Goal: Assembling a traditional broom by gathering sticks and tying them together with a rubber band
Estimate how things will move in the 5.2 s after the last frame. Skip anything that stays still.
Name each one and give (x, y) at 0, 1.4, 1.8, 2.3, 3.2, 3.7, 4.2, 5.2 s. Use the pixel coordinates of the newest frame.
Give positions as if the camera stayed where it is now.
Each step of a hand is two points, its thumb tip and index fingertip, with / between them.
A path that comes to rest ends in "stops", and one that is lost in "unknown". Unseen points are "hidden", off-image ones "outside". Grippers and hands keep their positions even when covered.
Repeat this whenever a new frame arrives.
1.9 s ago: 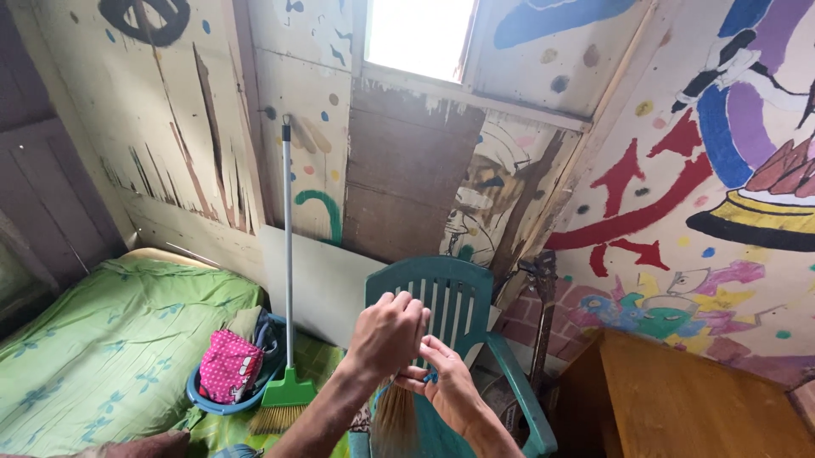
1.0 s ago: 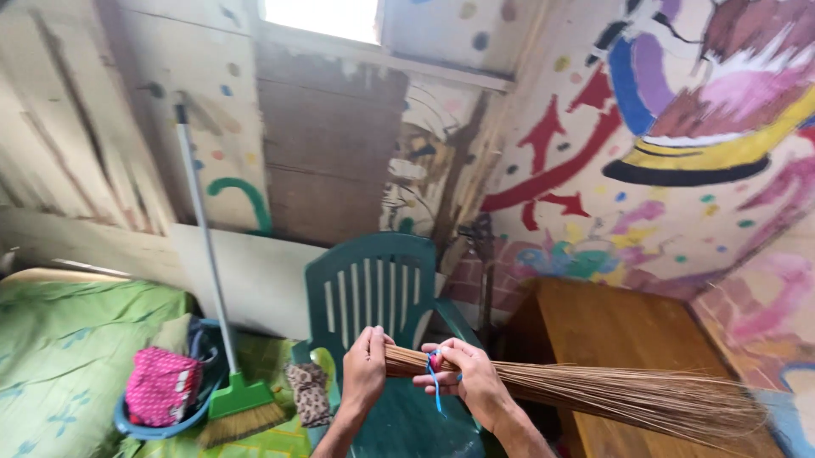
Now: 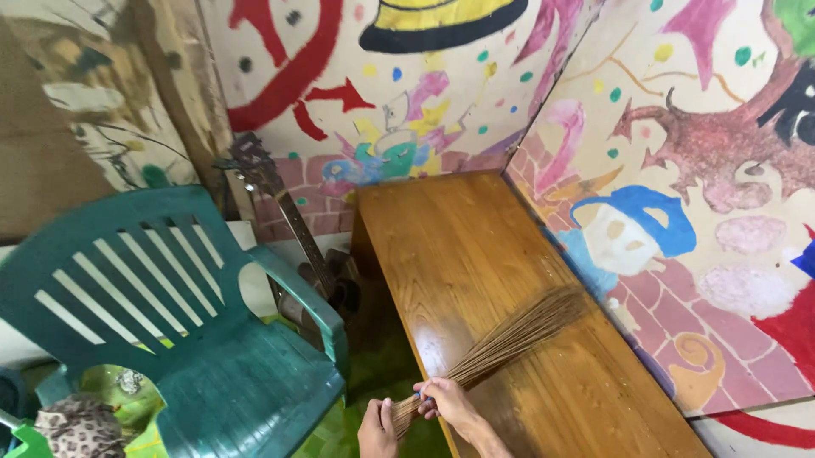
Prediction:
bundle of brown broom sticks: (490, 352) (563, 218) (558, 226) (613, 306) (615, 295) (607, 293) (604, 287) (611, 295)
blue rubber tie strip: (424, 397) (472, 349) (474, 351) (485, 354) stops
left hand: (387, 400)/(389, 407) (476, 354)/(473, 351) (478, 349)/(478, 345) (483, 349)/(480, 344) (485, 345)/(484, 343) (484, 342)/(483, 338) (484, 341)/(482, 338) (485, 348)/(485, 344)
right hand: (424, 387)/(415, 392) (483, 318)/(490, 327) (480, 330)/(486, 333) (494, 337)/(499, 340) (495, 336)/(500, 339) (490, 336)/(495, 339) (489, 335)/(495, 336) (492, 342)/(497, 344)

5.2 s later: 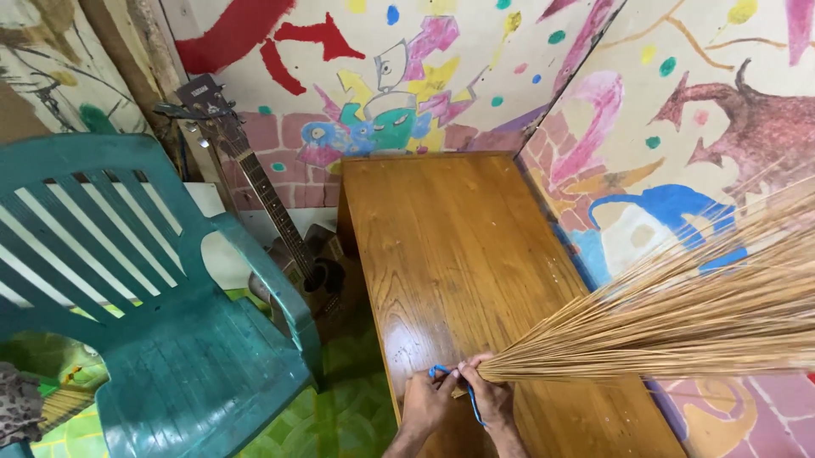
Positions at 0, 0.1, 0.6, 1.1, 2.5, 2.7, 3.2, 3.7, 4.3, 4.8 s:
bundle of brown broom sticks: (611, 328) (612, 340) (597, 287) (480, 252) (109, 183) (35, 162) outside (27, 99) (56, 152) outside
blue rubber tie strip: (457, 377) (456, 379) (434, 374) (331, 388) outside outside outside outside outside outside
left hand: (454, 374)/(455, 369) (454, 376)/(455, 371) (437, 373)/(436, 361) (327, 379)/(321, 373) outside outside outside outside outside outside
right hand: (464, 366)/(470, 369) (464, 367)/(471, 370) (447, 361)/(454, 362) (341, 358)/(355, 365) outside outside outside outside outside outside

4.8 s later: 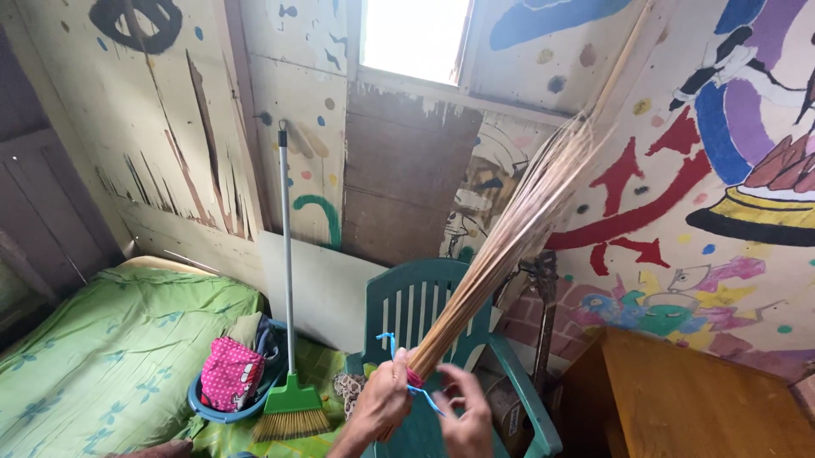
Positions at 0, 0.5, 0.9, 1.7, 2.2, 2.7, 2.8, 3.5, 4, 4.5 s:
bundle of brown broom sticks: (481, 282) (480, 280) (397, 303) (381, 350) (396, 385) (380, 395) (377, 399) (362, 391) (376, 378) (354, 390)
blue rubber tie strip: (413, 388) (397, 379) (377, 385) (397, 369) (380, 343) (374, 350) (372, 356) (351, 338) (333, 384) (334, 328)
left hand: (401, 349)/(422, 354) (390, 355)/(412, 384) (353, 357)/(378, 339) (377, 381)/(379, 368) (377, 357)/(386, 349) (362, 359)/(368, 368) (363, 362)/(370, 370) (341, 356)/(350, 360) (351, 382)/(362, 363) (329, 356)/(340, 361)
right hand: (437, 390)/(440, 362) (412, 381)/(409, 395) (401, 367)/(394, 381) (434, 331)/(421, 338) (417, 335)/(407, 341) (387, 339)/(380, 350) (378, 344)/(374, 355) (361, 349)/(357, 356) (383, 322)/(372, 332) (350, 329)/(344, 338)

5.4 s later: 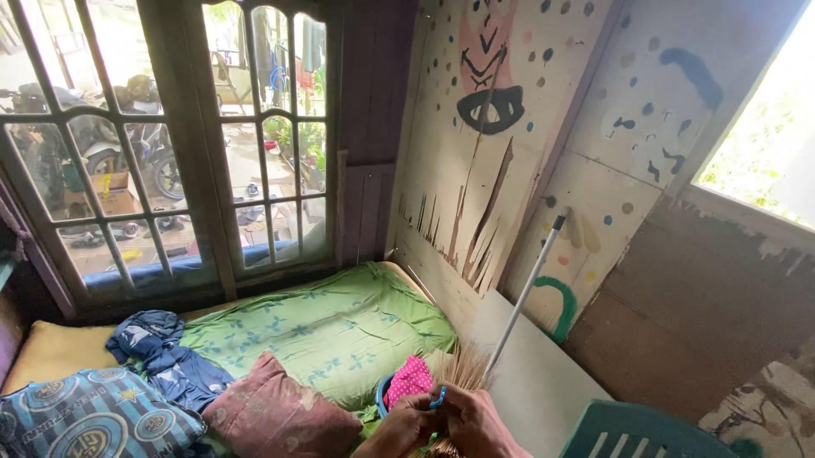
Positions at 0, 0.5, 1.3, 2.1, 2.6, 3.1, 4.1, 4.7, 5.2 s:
bundle of brown broom sticks: (463, 384) (483, 358) (588, 395) (616, 420) (615, 419) (621, 427) (630, 436) (624, 426) (625, 428)
blue rubber tie strip: (438, 398) (456, 384) (561, 409) (576, 443) (582, 426) (602, 416) (625, 401) (624, 427) (623, 425)
left hand: (443, 410)/(450, 409) (454, 399)/(465, 389) (562, 423)/(571, 417) (607, 453)/(605, 442) (601, 445)/(606, 448) (612, 433)/(611, 438) (631, 438)/(628, 431) (629, 432)/(622, 425) (631, 438)/(622, 431)
right hand: (449, 410)/(434, 400) (468, 394)/(456, 377) (575, 414)/(569, 405) (622, 421)/(616, 418) (622, 420)/(615, 420) (632, 432)/(622, 427) (632, 420)/(626, 409) (627, 427)/(623, 429) (626, 429)/(623, 436)

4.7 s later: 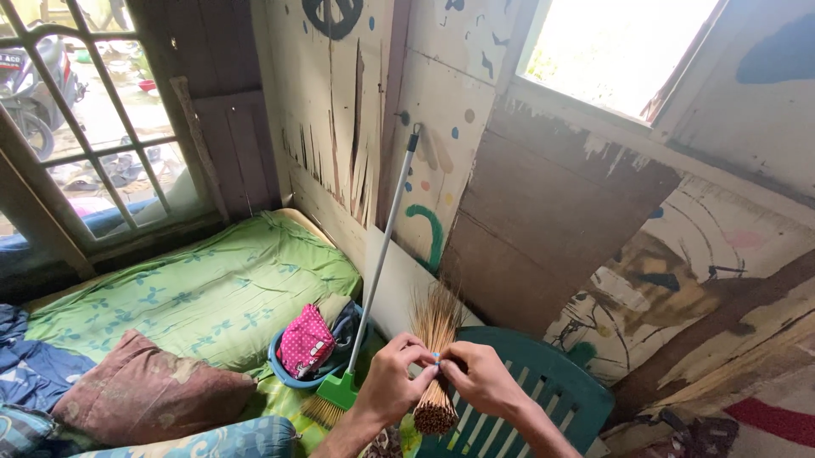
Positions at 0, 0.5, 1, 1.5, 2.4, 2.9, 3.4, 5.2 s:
bundle of brown broom sticks: (437, 363) (439, 364) (442, 362) (433, 363) (436, 367) (435, 374) (423, 372) (284, 376)
blue rubber tie strip: (437, 364) (437, 362) (447, 383) (435, 385) (435, 363) (432, 371) (420, 355) (294, 326)
left hand: (434, 370)/(431, 364) (437, 375)/(432, 370) (443, 383)/(432, 376) (432, 386)/(429, 378) (425, 390)/(433, 371) (430, 386)/(433, 375) (415, 373)/(418, 373) unknown
right hand: (442, 363)/(443, 364) (442, 364)/(443, 370) (446, 364)/(448, 378) (440, 378)/(440, 383) (438, 366)/(441, 377) (435, 365)/(435, 375) (450, 347)/(446, 335) (315, 367)/(323, 369)

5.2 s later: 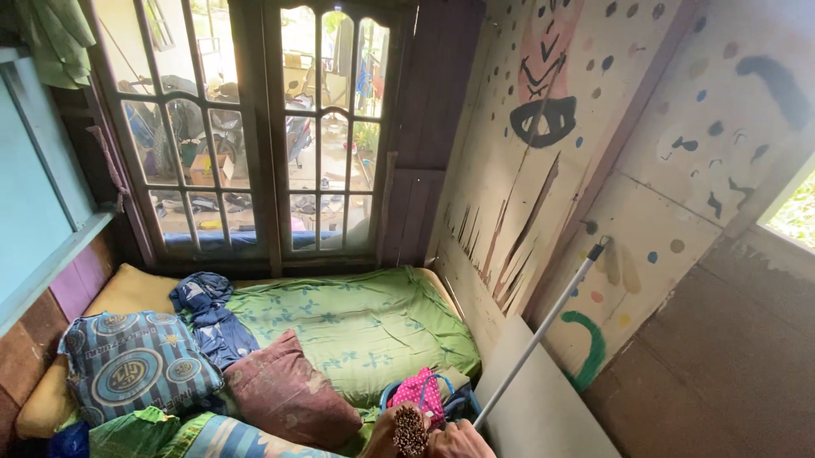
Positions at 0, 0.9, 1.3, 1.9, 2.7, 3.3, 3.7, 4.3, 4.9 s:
bundle of brown broom sticks: (410, 433) (349, 408) (346, 401) (400, 421) outside hidden hidden hidden hidden
blue rubber tie strip: (430, 385) (358, 336) (352, 332) (394, 387) outside outside hidden hidden hidden
right hand: (440, 437)/(447, 443) (370, 399)/(360, 398) (364, 403)/(349, 402) (409, 455)/(395, 443) outside outside unknown

